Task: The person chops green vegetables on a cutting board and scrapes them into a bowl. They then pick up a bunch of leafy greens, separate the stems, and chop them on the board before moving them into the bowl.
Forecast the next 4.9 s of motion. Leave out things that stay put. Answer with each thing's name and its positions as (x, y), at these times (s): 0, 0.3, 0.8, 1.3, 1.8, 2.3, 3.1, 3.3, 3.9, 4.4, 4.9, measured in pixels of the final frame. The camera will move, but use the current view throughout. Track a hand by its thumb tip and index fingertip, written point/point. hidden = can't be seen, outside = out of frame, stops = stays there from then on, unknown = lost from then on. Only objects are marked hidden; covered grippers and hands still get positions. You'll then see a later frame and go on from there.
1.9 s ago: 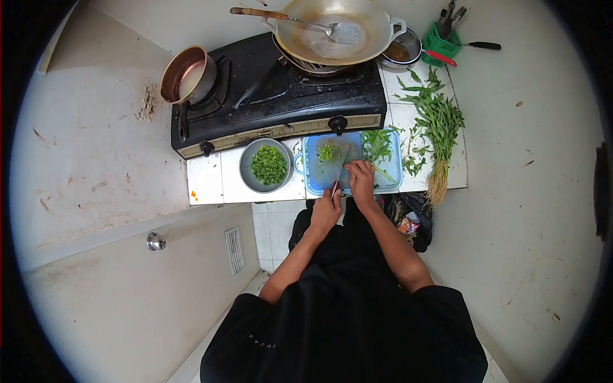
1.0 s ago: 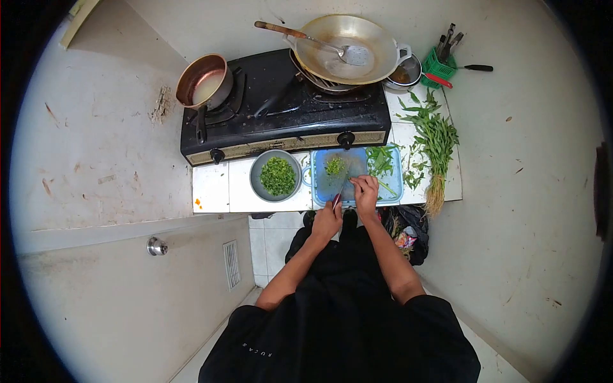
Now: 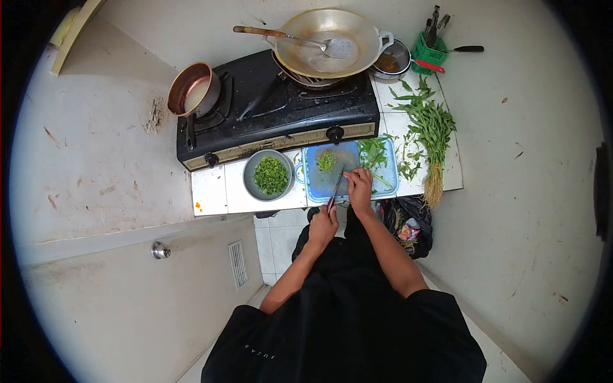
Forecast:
kitchen knife with red handle: (337, 185) (337, 182) (342, 175) (337, 178) (339, 183) (340, 185) (344, 178) (342, 183) (331, 181) (336, 186) (341, 173)
left hand: (334, 205)/(327, 210) (333, 199)/(327, 203) (341, 191)/(334, 195) (335, 195)/(329, 200) (337, 199)/(330, 204) (336, 203)/(328, 205) (341, 196)/(334, 200) (339, 202)/(332, 206) (329, 196)/(322, 201) (335, 200)/(327, 204) (338, 189)/(331, 194)

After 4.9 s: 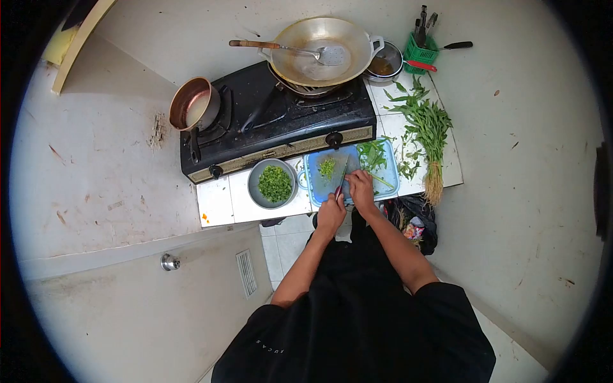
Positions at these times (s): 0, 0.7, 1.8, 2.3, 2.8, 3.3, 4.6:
kitchen knife with red handle: (343, 177) (337, 190) (340, 189) (337, 189) (343, 184) (340, 190) (346, 181)
left hand: (341, 193)/(334, 198) (335, 207)/(329, 211) (339, 207)/(331, 211) (335, 203)/(328, 208) (342, 199)/(335, 205) (340, 206)/(332, 211) (349, 198)/(342, 205)

